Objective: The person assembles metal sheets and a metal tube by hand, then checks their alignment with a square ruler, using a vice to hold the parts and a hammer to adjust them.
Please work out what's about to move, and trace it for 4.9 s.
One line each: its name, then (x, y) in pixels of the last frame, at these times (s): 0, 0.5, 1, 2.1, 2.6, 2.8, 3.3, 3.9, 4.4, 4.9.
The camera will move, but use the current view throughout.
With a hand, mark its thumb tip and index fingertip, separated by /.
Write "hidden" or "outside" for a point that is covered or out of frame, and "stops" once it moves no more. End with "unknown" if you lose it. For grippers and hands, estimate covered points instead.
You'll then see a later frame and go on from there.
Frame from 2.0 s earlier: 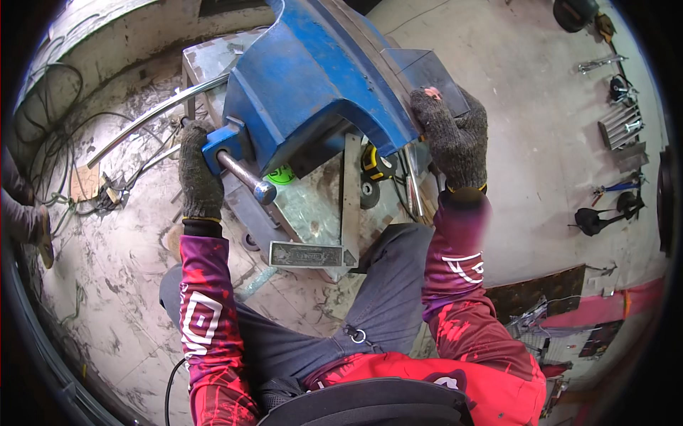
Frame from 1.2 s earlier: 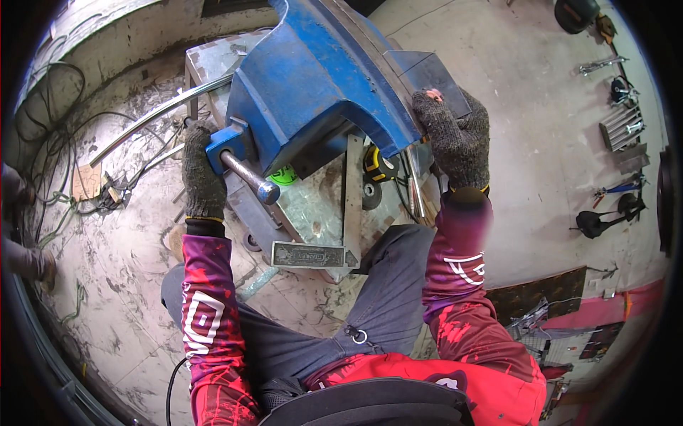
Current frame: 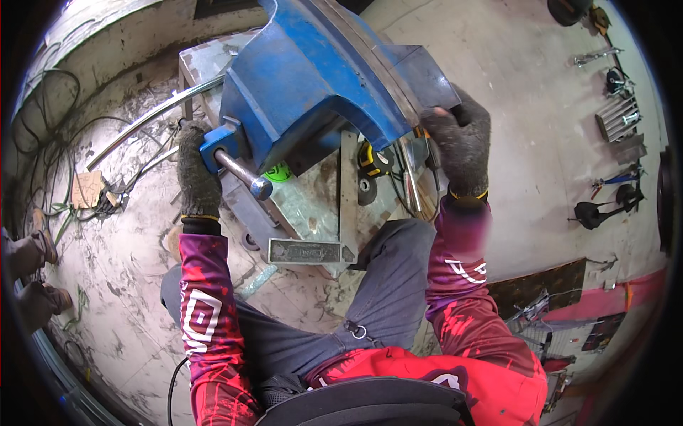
steel vice handle: (231, 165) (233, 165) (232, 162) hidden hidden hidden (224, 168) (224, 168) (224, 168) (208, 178)
left hand: (189, 133)/(198, 125) (190, 134)/(200, 125) (189, 131)/(199, 123) (190, 171)/(195, 153) (272, 165)/(269, 132) (352, 141)/(337, 113) (380, 229)/(335, 222) (352, 260)/(326, 237) (325, 241)/(308, 218) (206, 200)/(198, 185)
right hand: (420, 107)/(423, 102) (410, 100)/(411, 97) (450, 202)/(444, 187) (256, 175)/(255, 156) (249, 194)/(229, 177) (236, 202)/(224, 188) (242, 248)/(226, 232) (255, 251)/(239, 228) (238, 239)/(230, 205) (212, 206)/(211, 206)

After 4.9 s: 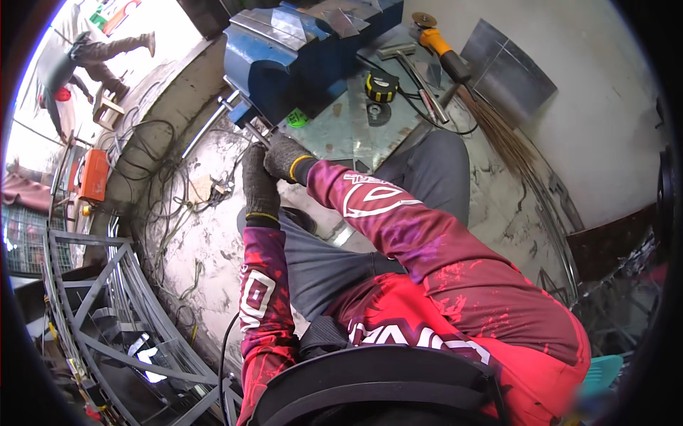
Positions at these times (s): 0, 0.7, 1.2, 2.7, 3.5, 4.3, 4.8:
steel vice handle: (259, 135) (274, 143) stops
steel T-shaped hammer: (413, 72) (413, 72) (413, 72) (413, 72) (409, 61) outside outside
marker pen: (427, 104) (427, 104) (427, 104) (395, 94) (358, 68) stops
left hand: (258, 148)/(257, 143) (238, 180)/(241, 177) (266, 179)/(266, 180) (271, 179)/(270, 180) (270, 181)/(267, 183) (260, 187)/(256, 191) (263, 188)/(258, 195)
right hand: (272, 156)/(275, 158) (378, 94)/(384, 86) (449, 94)/(454, 88) (405, 81)/(398, 73) (417, 88)/(429, 71) outside outside

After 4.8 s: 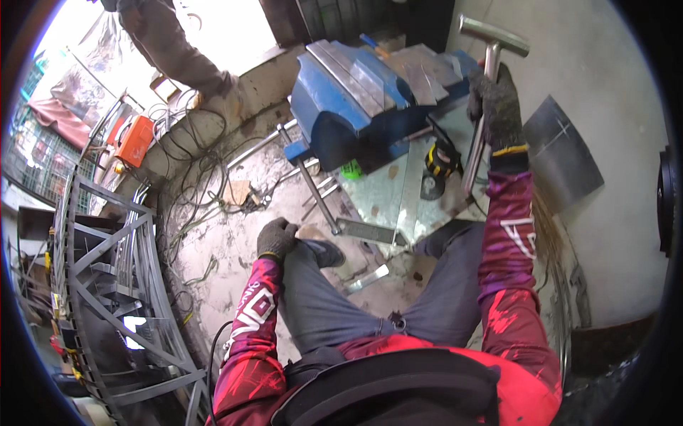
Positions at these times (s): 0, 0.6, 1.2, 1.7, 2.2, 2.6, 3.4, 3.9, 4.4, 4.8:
steel T-shaped hammer: (491, 69) (454, 63) (421, 76) (425, 70) (455, 62) (445, 63) (412, 83) (446, 52) (388, 78) (385, 54)
left hand: (295, 224)/(289, 228) (298, 223)/(292, 227) (303, 218)/(298, 221) (301, 219)/(296, 223) (303, 216)/(298, 218) stops
right hand: (479, 72)/(479, 67) (452, 78)/(451, 75) (450, 101)/(448, 101) (440, 98)/(440, 88) (459, 83)/(459, 77) (449, 93)/(451, 84) (443, 114)/(442, 101) (463, 80)/(462, 72) (425, 96)/(429, 85) (427, 73)/(430, 64)

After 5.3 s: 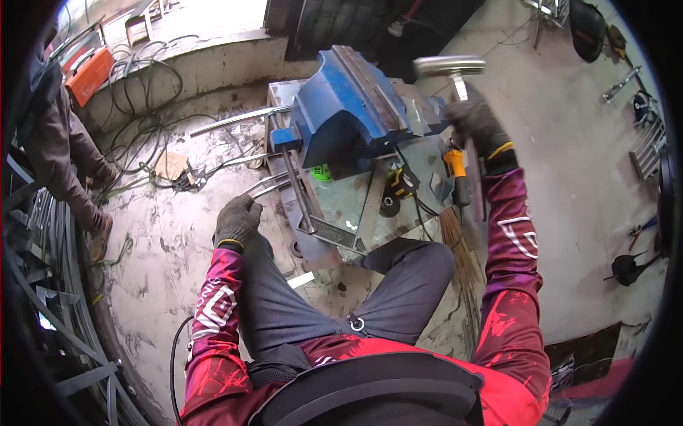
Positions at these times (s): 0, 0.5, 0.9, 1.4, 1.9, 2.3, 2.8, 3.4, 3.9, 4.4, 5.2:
steel T-shaped hammer: (460, 91) (426, 90) (429, 77) (437, 71) (410, 75) (418, 73) (455, 87) (463, 74) (397, 98) (434, 57) (416, 62)
right hand: (441, 113)/(443, 106) (425, 115)/(423, 102) (419, 102)/(420, 89) (441, 113)/(436, 102) (404, 99)/(408, 86) (420, 91)/(424, 90) (449, 120)/(447, 92) (453, 92)/(462, 69) (403, 115)/(404, 93) (428, 85)/(423, 60) (416, 76)/(416, 55)

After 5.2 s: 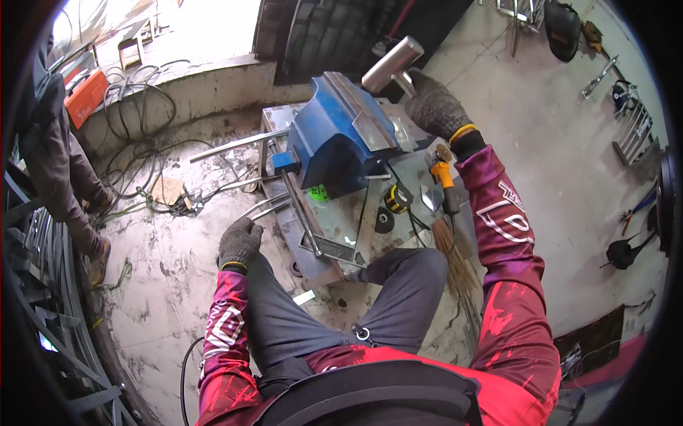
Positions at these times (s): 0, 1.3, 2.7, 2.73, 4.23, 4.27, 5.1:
steel T-shaped hammer: (406, 83) (404, 112) (416, 137) (423, 132) (453, 113) (462, 115) (511, 193)
left hand: (259, 226)/(253, 228) (261, 216)/(258, 220) (295, 233)/(292, 234) (295, 233)/(292, 234) (235, 242)/(226, 243) (235, 241)/(226, 242) (238, 237)/(229, 241)
right hand: (406, 97)/(406, 76) (419, 128)/(414, 105) (426, 154)/(420, 126) (430, 149)/(424, 121) (443, 106)/(439, 114) (457, 108)/(450, 117) (536, 198)/(533, 183)

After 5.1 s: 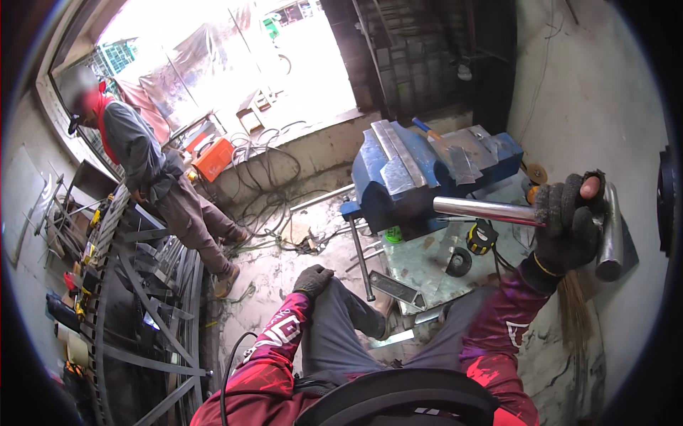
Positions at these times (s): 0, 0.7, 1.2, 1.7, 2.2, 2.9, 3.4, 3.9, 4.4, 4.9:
steel T-shaped hammer: (550, 218) (496, 205) (517, 214) (546, 218) (550, 224) (566, 222) (582, 219) (587, 232) stops
left hand: (331, 271)/(327, 274) (327, 178)/(304, 138) (411, 153)/(376, 98) (432, 133)/(420, 100) (427, 162)/(426, 141) (322, 257)/(308, 249) (327, 272)/(324, 272) stops
right hand: (589, 221)/(587, 194) (530, 165)/(497, 121) (509, 187)/(507, 179) (535, 193)/(542, 187) (548, 193)/(550, 186) (581, 190)/(586, 178) (614, 193)/(611, 179) (616, 231)/(628, 222) (618, 253)/(617, 225) (611, 228)/(624, 219)

